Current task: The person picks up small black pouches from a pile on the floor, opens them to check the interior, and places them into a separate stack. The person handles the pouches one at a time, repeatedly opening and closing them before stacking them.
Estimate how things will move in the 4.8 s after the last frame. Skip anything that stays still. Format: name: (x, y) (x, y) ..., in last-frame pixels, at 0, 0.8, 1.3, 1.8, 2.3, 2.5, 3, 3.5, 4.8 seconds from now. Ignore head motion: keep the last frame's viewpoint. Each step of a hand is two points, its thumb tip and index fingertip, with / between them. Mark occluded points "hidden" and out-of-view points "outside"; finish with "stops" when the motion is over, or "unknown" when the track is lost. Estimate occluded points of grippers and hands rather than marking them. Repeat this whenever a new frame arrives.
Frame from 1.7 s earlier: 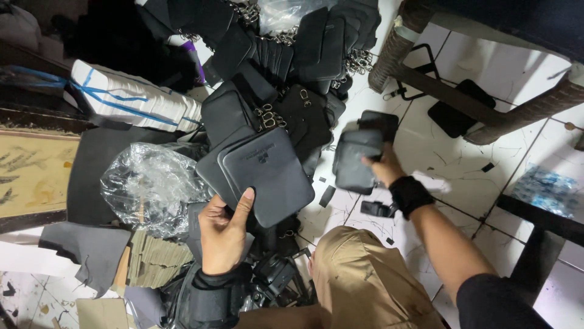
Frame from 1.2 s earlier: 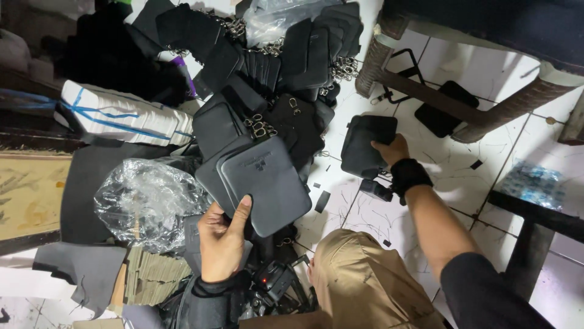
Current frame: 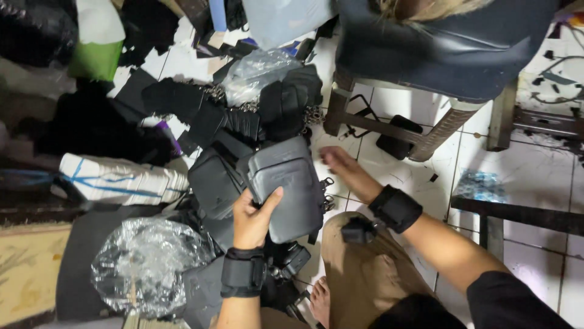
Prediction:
bunch of black pouches with key rings: (283, 190) (271, 168) (270, 170) (265, 175) (271, 182) (279, 189) (274, 176) (255, 164) outside
flat black pouch panel: (400, 137) (381, 132) (373, 130) (369, 152) (379, 181) (363, 172) (306, 166) (303, 81) hidden
white panel with black border and strap: hidden hidden hidden hidden (371, 153) (345, 134) (295, 130) (293, 52) hidden
left hand: (283, 193)/(275, 186) (263, 174)/(259, 169) (263, 175)/(260, 171) (259, 180)/(255, 175) (261, 188)/(259, 183) (275, 192)/(268, 189) (292, 186)/(289, 176) (263, 150)/(275, 147) outside
right hand: (326, 154)/(319, 151) (386, 155)/(393, 148) (370, 135)/(389, 121) (378, 146)/(383, 143) (390, 180)/(390, 172) (373, 162)/(368, 159) (323, 155)/(321, 156) (358, 88)/(350, 110) unknown

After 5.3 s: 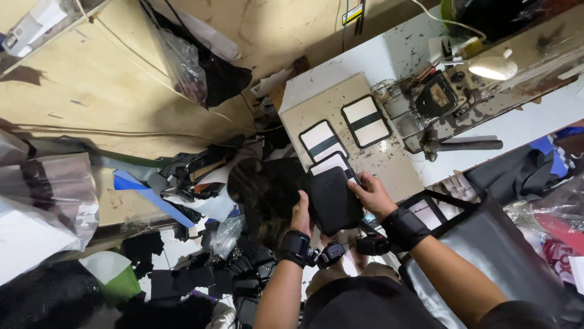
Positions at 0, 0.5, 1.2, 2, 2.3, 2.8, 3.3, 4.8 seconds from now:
bunch of black pouches with key rings: (315, 201) (320, 198) (330, 201) (338, 187) (333, 192) (315, 203) (296, 219) (321, 182)
white panel with black border and strap: (331, 168) (346, 160) (353, 164) (321, 144) (321, 144) (321, 144) (320, 151) (355, 136)
left hand: (309, 186)/(310, 192) (327, 199)/(319, 195) (336, 196)/(324, 195) (323, 185)/(312, 194) (337, 193)/(321, 190) (317, 203)/(303, 197) (290, 220)/(282, 214) (317, 184)/(312, 180)
right hand: (346, 183)/(351, 186) (356, 176)/(362, 176) (358, 173)/(362, 171) (348, 195)/(367, 168) (340, 204)/(357, 168) (340, 179)/(341, 169) (326, 167)/(344, 148) (360, 150)/(385, 130)

